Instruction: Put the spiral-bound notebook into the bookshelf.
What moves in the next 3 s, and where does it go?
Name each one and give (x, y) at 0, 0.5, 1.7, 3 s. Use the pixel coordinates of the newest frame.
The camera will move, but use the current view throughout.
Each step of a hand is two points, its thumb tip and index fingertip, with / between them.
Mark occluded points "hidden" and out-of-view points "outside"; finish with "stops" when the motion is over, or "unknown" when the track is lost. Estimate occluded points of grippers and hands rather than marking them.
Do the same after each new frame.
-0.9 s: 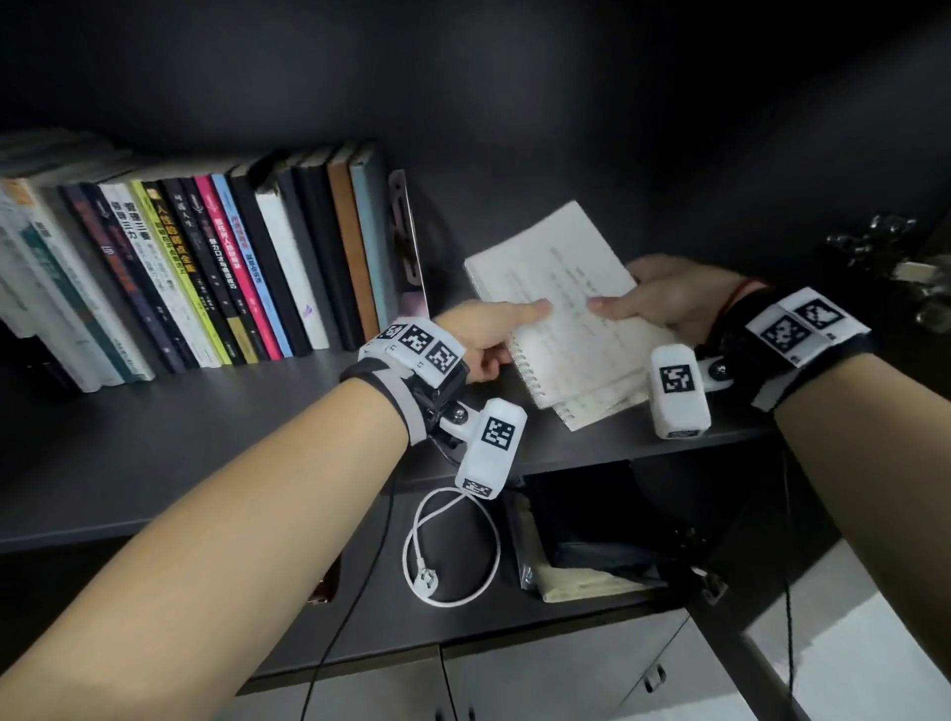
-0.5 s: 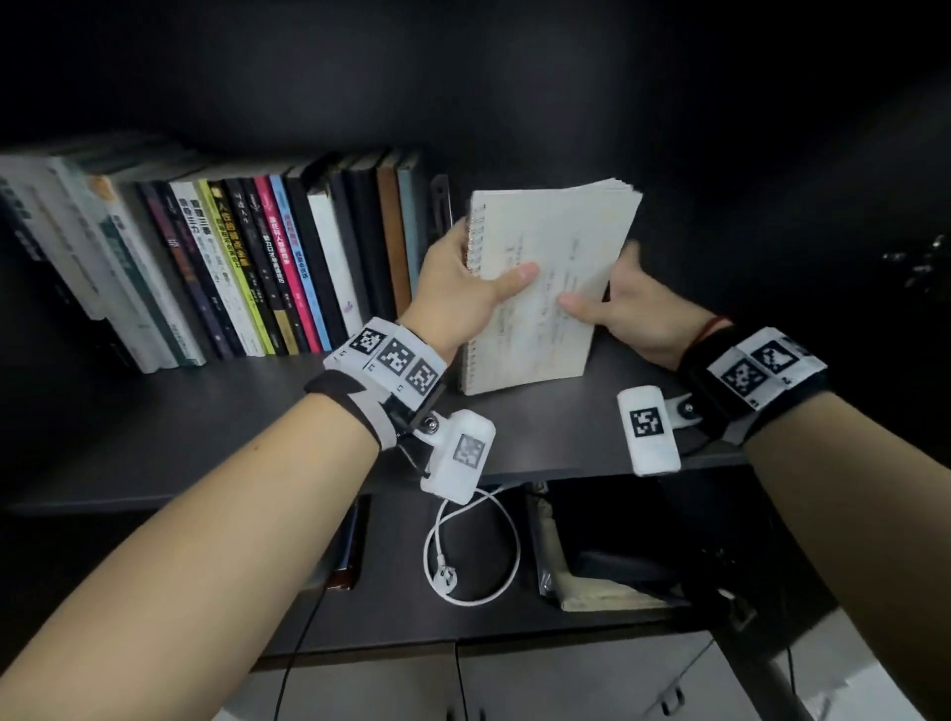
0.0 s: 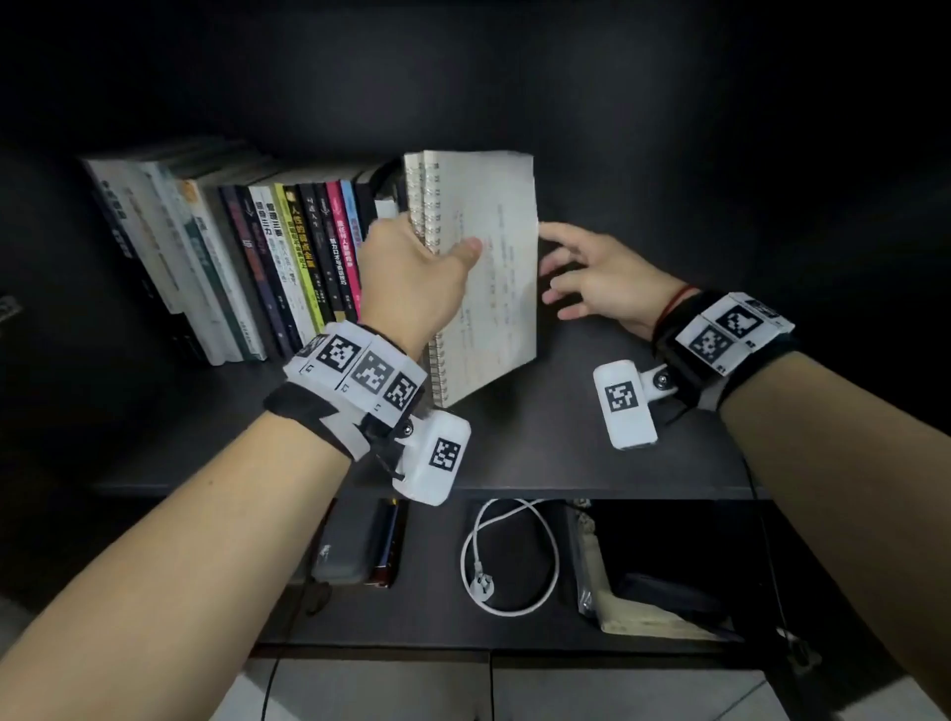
white spiral-bound notebooks: (475, 271) (484, 238) (501, 256) (492, 263)
thin metal bookend: (512, 259) (501, 266) (488, 259) hidden
left hand: (475, 237)/(457, 215) (480, 226)/(476, 217) (483, 276)/(461, 277) (437, 271)/(433, 286)
right hand: (553, 285)/(523, 236) (510, 275)/(490, 231) (478, 335)/(499, 322) (469, 311)/(505, 298)

